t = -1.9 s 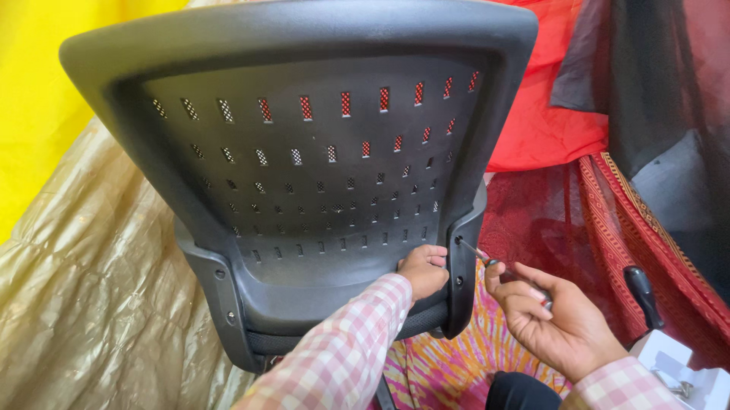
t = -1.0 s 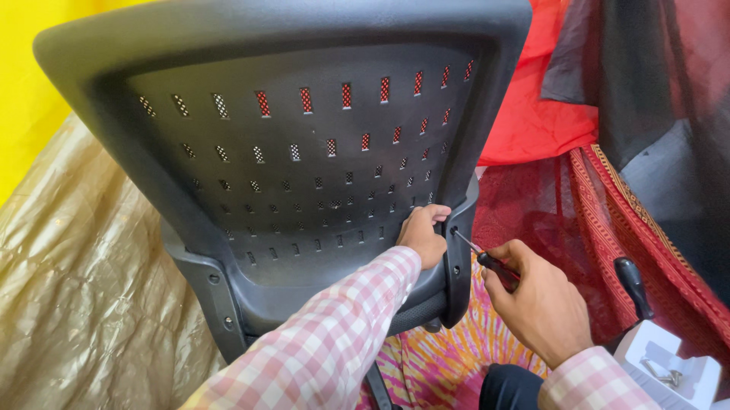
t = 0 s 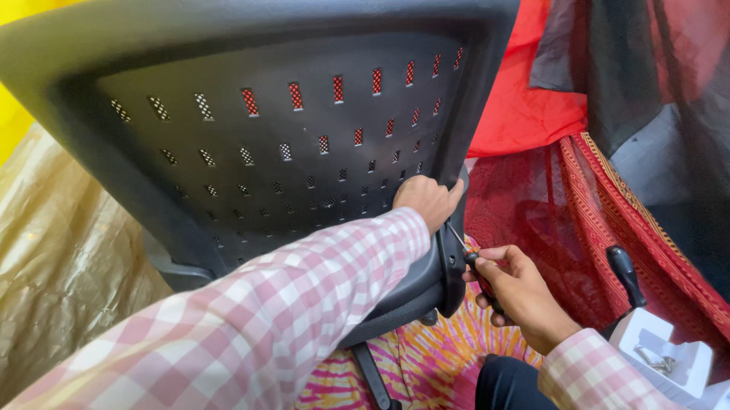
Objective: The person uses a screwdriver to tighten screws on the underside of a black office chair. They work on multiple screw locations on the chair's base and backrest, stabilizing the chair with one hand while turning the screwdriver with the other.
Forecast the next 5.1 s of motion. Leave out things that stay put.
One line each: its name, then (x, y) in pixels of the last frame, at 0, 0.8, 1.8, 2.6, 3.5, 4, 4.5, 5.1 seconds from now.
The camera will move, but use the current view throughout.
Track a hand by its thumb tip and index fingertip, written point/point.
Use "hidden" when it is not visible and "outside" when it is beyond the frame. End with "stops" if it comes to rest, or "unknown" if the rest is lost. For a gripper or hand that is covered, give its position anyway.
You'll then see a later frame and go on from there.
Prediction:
screwdriver with black and red handle: (479, 271) (468, 269) (466, 269) (467, 262) (478, 265) (473, 262) (467, 263) (466, 262)
left hand: (443, 204)/(456, 179) (409, 261)/(420, 225) (404, 314)/(426, 247) stops
right hand: (477, 255)/(478, 259) (473, 262)/(470, 259) (472, 262)/(458, 273) (474, 259)/(464, 264) (497, 254)/(476, 255) (484, 247)/(467, 257) (463, 259)/(460, 264) (470, 257)/(466, 272)

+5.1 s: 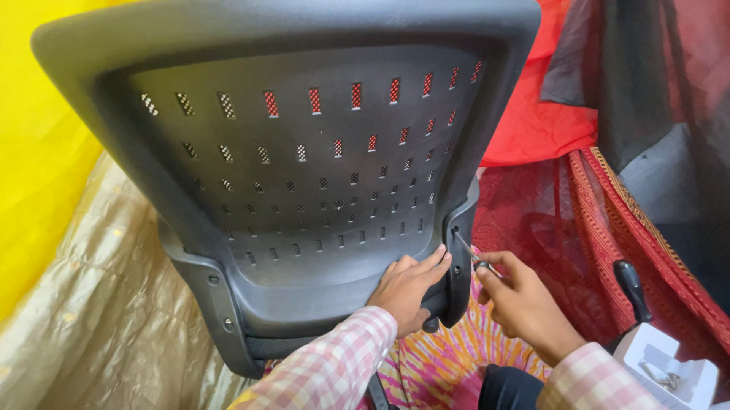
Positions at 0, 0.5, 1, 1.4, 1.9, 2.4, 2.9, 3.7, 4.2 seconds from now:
screwdriver with black and red handle: (485, 269) (490, 266) (494, 262) (492, 269) (485, 269) (496, 262) (497, 262) (494, 260) (499, 254)
right hand: (490, 263)/(484, 279) (497, 256)/(477, 260) (503, 257)/(491, 258) (515, 261)/(484, 259) (483, 265)/(477, 281) (500, 253)/(499, 264) (515, 252)/(500, 261) (504, 250)/(497, 259) (527, 254)/(522, 255)

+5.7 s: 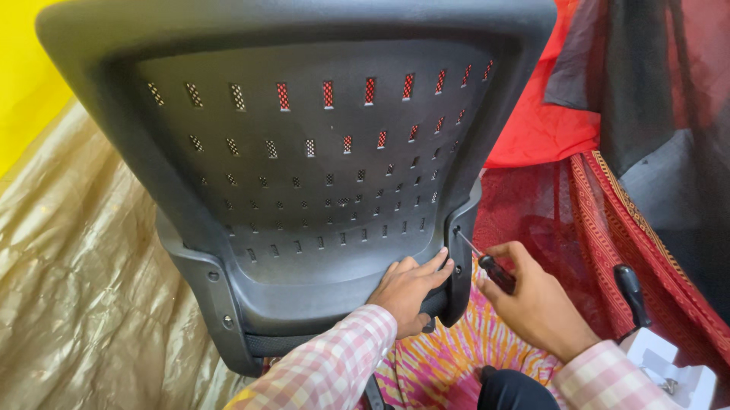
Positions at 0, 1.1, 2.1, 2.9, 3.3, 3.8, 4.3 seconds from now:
left hand: (419, 322)/(450, 262) (421, 322)/(450, 261) (417, 321)/(449, 262) (424, 324)/(452, 263) (426, 325)/(451, 263) (432, 321)/(451, 262) (450, 239)/(445, 212)
right hand: (484, 265)/(479, 275) (499, 255)/(487, 270) (513, 255)/(491, 258) (510, 251)/(492, 266) (504, 253)/(493, 272) (494, 261)/(489, 279) (494, 254)/(489, 275)

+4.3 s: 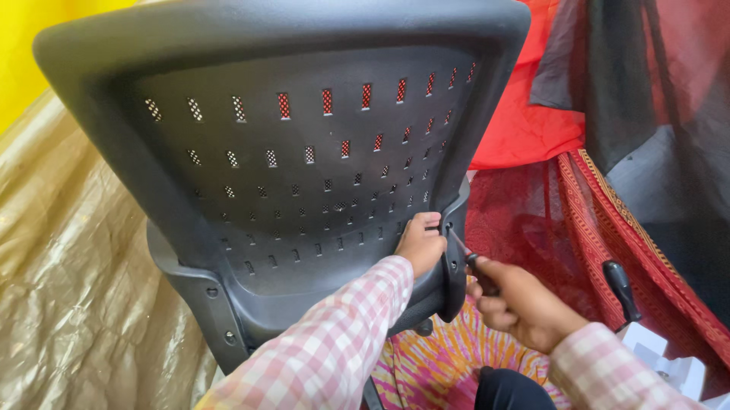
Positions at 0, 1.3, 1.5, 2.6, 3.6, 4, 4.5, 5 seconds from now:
left hand: (438, 241)/(433, 215) (430, 211)/(440, 213) (430, 211)/(441, 213) (429, 211)/(436, 213) (428, 216)/(435, 217) (428, 220)/(437, 218) (423, 220)/(435, 221) (430, 226)/(434, 221)
right hand: (480, 255)/(477, 275) (487, 257)/(482, 275) (492, 259)/(485, 277) (478, 261)/(470, 275) (504, 258)/(488, 262) (468, 274)/(472, 288) (478, 266)/(475, 281) (477, 260)/(477, 274)

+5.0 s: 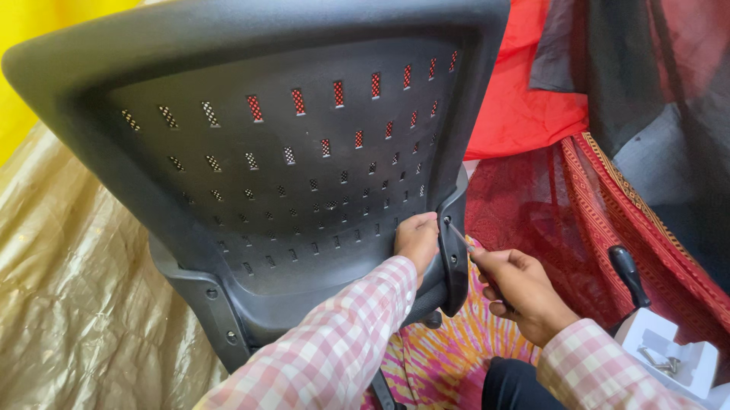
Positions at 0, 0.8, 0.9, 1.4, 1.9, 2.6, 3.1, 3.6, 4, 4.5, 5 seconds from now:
screwdriver with black and red handle: (479, 263) (488, 261) (488, 263) (484, 266) (485, 264) (489, 266) (488, 264) (491, 259) (480, 264) (464, 282) (477, 276)
left hand: (432, 221)/(436, 215) (425, 212)/(437, 216) (424, 214)/(438, 216) (420, 213)/(440, 217) (425, 231)/(436, 232) (424, 234)/(438, 237) (434, 239)/(438, 227) (421, 311)/(435, 228) (406, 335)/(426, 254) (389, 342)/(417, 263) (390, 342)/(418, 265)
right hand: (479, 254)/(480, 268) (498, 258)/(477, 259) (498, 259)/(480, 260) (486, 262)/(464, 266) (487, 250)/(477, 260) (489, 251)/(478, 264) (474, 241)/(474, 263) (486, 248)/(470, 253) (486, 247)/(468, 254) (471, 271)/(450, 284) (476, 265)/(460, 270)

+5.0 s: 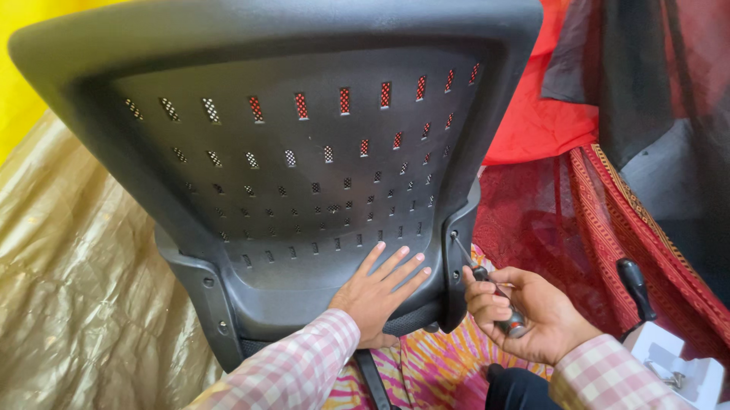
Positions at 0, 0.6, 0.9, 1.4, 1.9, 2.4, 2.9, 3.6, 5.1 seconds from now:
right hand: (486, 272)/(470, 276) (483, 264)/(485, 287) (482, 273)/(477, 287) (480, 268)/(457, 273) (460, 267)/(447, 277) (473, 260)/(454, 265) (465, 255)/(459, 258) (465, 250)/(452, 255) (461, 244)/(455, 249)

